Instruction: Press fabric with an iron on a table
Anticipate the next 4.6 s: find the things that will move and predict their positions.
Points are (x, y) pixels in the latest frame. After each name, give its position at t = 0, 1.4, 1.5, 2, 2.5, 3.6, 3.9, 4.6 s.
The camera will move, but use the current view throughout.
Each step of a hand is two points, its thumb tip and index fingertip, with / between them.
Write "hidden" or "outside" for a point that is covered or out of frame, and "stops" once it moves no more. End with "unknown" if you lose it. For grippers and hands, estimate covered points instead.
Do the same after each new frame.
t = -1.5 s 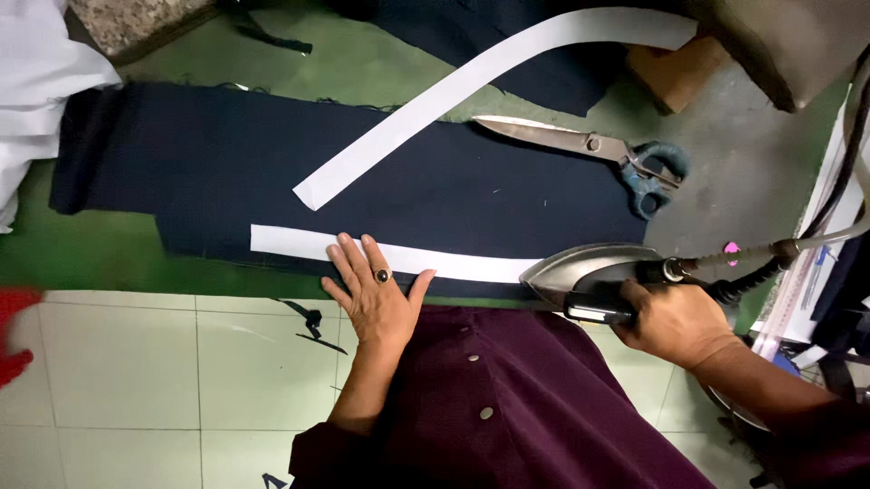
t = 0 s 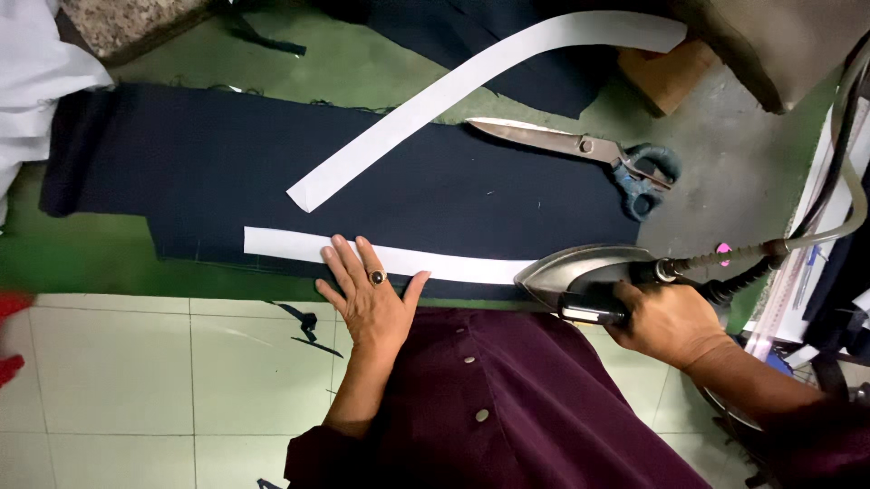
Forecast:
steam iron with black handle: (600, 283) (600, 283) (601, 282) (623, 294) (530, 288) (528, 286) (527, 286) (525, 318)
left hand: (428, 273)/(357, 239) (429, 274)/(358, 240) (429, 273)/(359, 239) (427, 276)/(363, 239) (423, 275)/(362, 238) (430, 267)/(401, 223) (430, 268)/(401, 222) (458, 303)/(442, 293)
right hand: (609, 317)/(623, 291) (611, 316)/(624, 291) (610, 320)/(626, 295) (633, 335)/(646, 310) (538, 331)/(545, 308) (536, 337)/(550, 319) (533, 332)/(550, 316) (506, 338)/(536, 319)

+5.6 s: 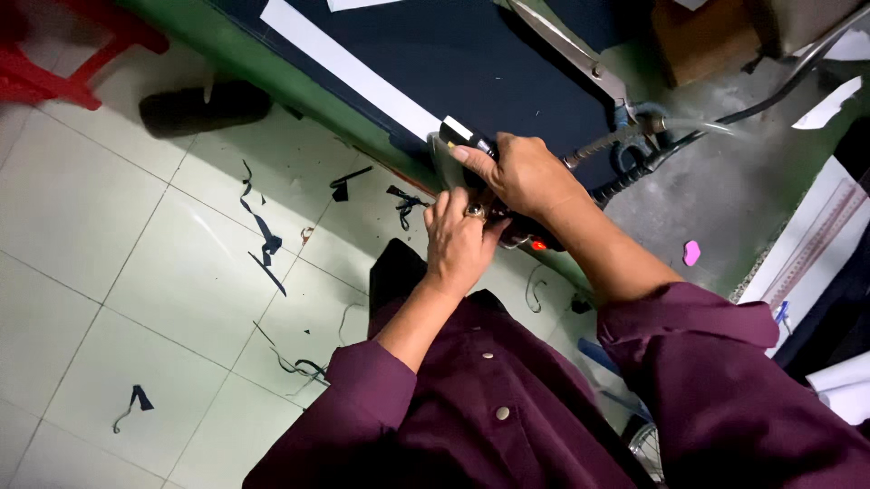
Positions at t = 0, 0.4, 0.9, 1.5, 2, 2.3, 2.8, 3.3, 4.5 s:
steam iron with black handle: (489, 179) (492, 187) (488, 185) (478, 161) (492, 176) (488, 169) (490, 165) (506, 172) (431, 105)
curved white interfacing strip: (356, 3) (356, 3) (356, 3) outside outside outside stops
left hand: (509, 223)/(482, 227) (485, 236)/(464, 210) (389, 228)/(375, 212) (354, 21)/outside outside (399, 96)/(369, 33) (414, 109)/(353, 41) (421, 111)/(352, 35) (341, 52)/(312, 14)
right hand: (455, 149)/(492, 170) (450, 158)/(492, 174) (454, 170)/(498, 177) (456, 162)/(492, 165) (471, 190)/(513, 189) (467, 189)/(509, 187) (467, 178)/(507, 180) (475, 188)/(517, 179) (404, 104)/(450, 99)

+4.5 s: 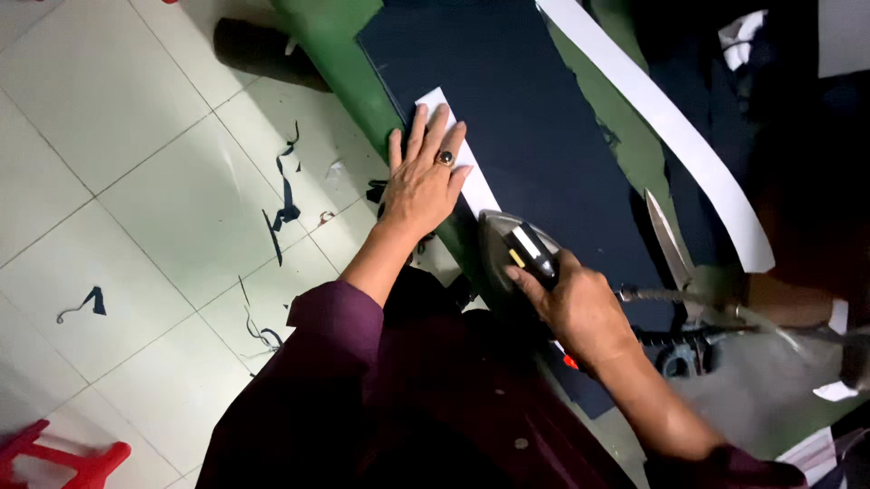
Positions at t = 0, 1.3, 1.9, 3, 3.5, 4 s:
left hand: (470, 167)/(461, 123) (325, 20)/(331, 15) (451, 77)/(432, 18) (487, 178)/(485, 127) (490, 189)/(482, 113) (489, 188)/(482, 111)

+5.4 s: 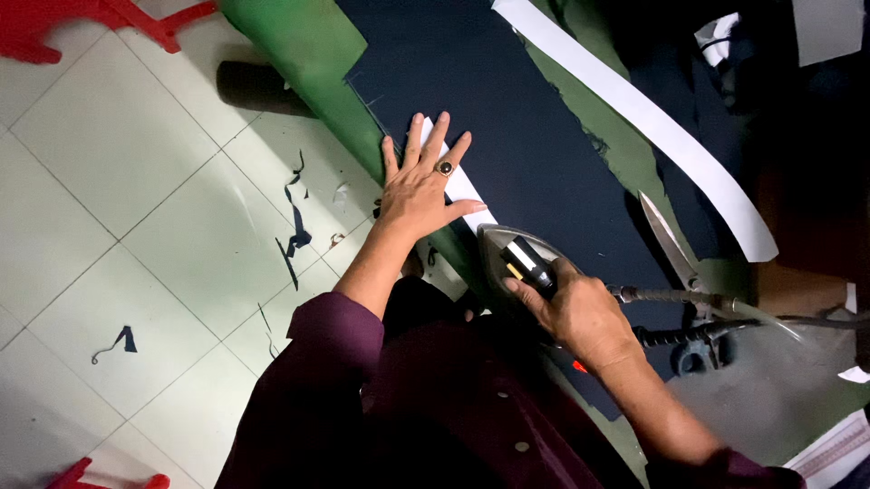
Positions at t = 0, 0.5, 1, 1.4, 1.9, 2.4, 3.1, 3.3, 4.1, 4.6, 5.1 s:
steam iron with black handle: (534, 283) (532, 283) (532, 288) (574, 343) (498, 236) (490, 221) stops
left hand: (482, 208)/(467, 135) (482, 206)/(467, 134) (480, 209)/(467, 135) (479, 207)/(465, 133) (455, 158)/(438, 108) (400, 116)/(396, 73) (426, 155)/(434, 138) (422, 158)/(433, 137) (421, 158)/(433, 136) stops
right hand: (513, 286)/(549, 286) (510, 287)/(548, 287) (508, 286)/(552, 286) (554, 343)/(590, 339) (466, 222)/(514, 224) (461, 205)/(510, 207) (462, 200)/(511, 208) stops

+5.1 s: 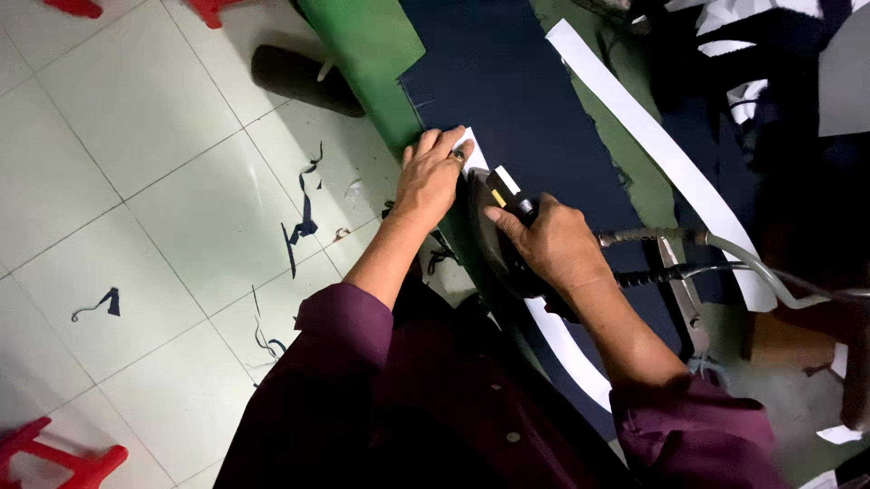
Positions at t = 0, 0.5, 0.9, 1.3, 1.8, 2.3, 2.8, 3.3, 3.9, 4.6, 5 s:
steam iron with black handle: (518, 234) (518, 234) (518, 234) (517, 235) (518, 234) (517, 233) (517, 232) (519, 232) (518, 233) (540, 290) (556, 317)
right hand: (492, 207)/(533, 224) (491, 210)/(533, 223) (489, 210)/(531, 223) (492, 212)/(533, 224) (489, 210)/(531, 225) (489, 207)/(530, 223) (492, 207)/(531, 224) (490, 211)/(531, 223) (489, 209)/(532, 223) (519, 270)/(557, 277) (537, 300)/(573, 312)

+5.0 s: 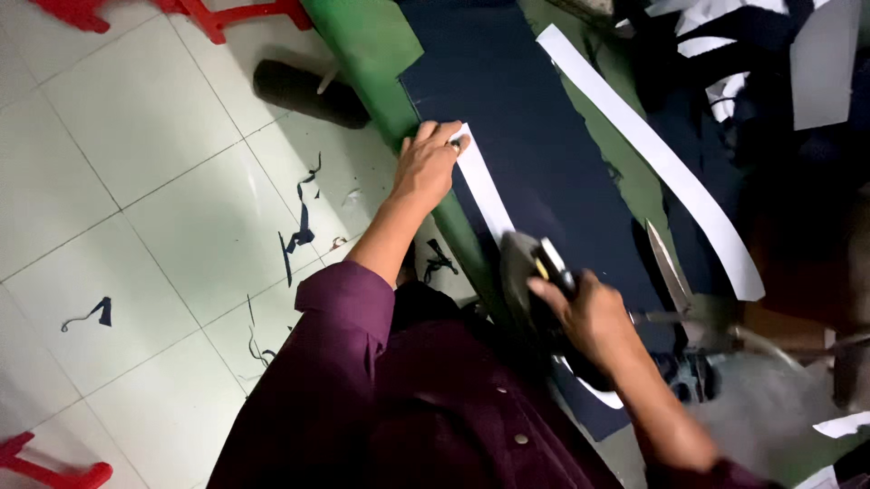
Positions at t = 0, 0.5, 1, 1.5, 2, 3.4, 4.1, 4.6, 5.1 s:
steam iron with black handle: (552, 302) (488, 159) (483, 152) stops
left hand: (445, 159)/(464, 145) (407, 105)/(418, 86) (419, 100)/(404, 53) (421, 104)/(405, 56) stops
right hand: (532, 283)/(568, 298) (457, 119)/(504, 139) (460, 119)/(506, 145) (463, 122)/(507, 146) (455, 113)/(499, 139) stops

